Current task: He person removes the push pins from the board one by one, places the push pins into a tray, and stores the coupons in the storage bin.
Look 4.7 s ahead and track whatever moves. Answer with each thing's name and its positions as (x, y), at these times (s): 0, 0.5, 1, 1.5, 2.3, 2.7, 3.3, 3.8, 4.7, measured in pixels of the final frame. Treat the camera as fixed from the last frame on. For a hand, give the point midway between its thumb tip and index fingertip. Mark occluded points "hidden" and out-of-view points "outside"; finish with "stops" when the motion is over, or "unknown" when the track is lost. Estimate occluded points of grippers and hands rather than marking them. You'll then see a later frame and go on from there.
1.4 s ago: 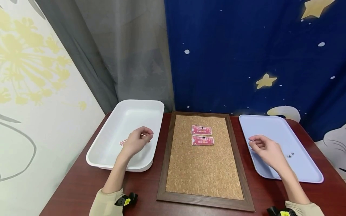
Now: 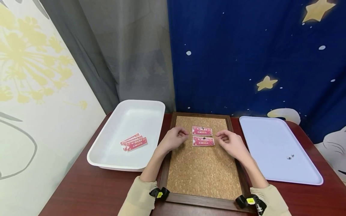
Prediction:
pink coupon: (203, 142) (203, 142) (203, 142) (202, 142) (202, 142) (203, 142) (201, 141) (194, 136) (169, 131)
metal push pin: (204, 138) (204, 138) (205, 138) (204, 139) (204, 139) (206, 138) (218, 138) (230, 136) (253, 139)
left hand: (185, 137) (189, 139) (190, 140) (190, 141) (190, 141) (190, 141) (188, 140) (180, 136) (154, 133)
right hand: (214, 138) (205, 139) (203, 140) (203, 139) (204, 140) (205, 139) (217, 139) (229, 137) (251, 139)

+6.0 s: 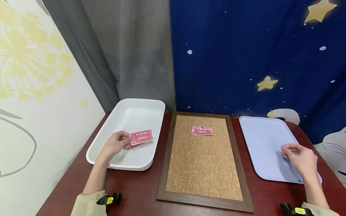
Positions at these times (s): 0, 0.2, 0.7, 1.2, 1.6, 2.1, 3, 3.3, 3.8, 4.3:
pink coupon: (141, 137) (141, 139) (137, 144) stops
metal push pin: (282, 148) (281, 150) (278, 152) (277, 153) (279, 155) stops
left hand: (128, 139) (127, 141) (123, 146) (122, 147) (120, 144) (123, 139) (150, 133) (158, 133) (171, 131) (184, 134)
right hand: (282, 148) (281, 150) (279, 152) (279, 153) (281, 152) (271, 149) (249, 141) (243, 139) (231, 134) (218, 131)

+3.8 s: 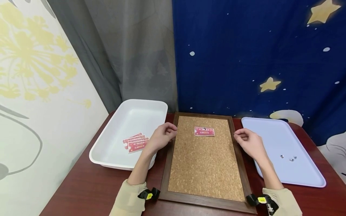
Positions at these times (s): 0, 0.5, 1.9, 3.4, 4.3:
left hand: (174, 132) (186, 135) (192, 131) stops
right hand: (233, 135) (220, 132) (204, 130) stops

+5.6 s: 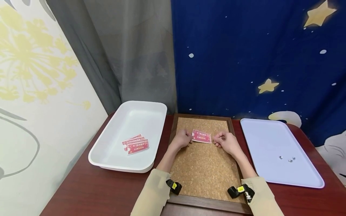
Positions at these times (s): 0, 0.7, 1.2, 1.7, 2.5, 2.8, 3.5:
pink coupon: (202, 137) (198, 138) (180, 130) (162, 131) (142, 142) (141, 145) (139, 149)
metal push pin: (214, 139) (230, 138) (243, 137) (258, 141) (272, 143) (278, 146) (271, 152)
left hand: (189, 139) (183, 138) (166, 133) (147, 135) (127, 145) (126, 147) (125, 152)
right hand: (212, 139) (228, 139) (241, 138) (257, 141) (270, 143) (277, 145) (271, 152)

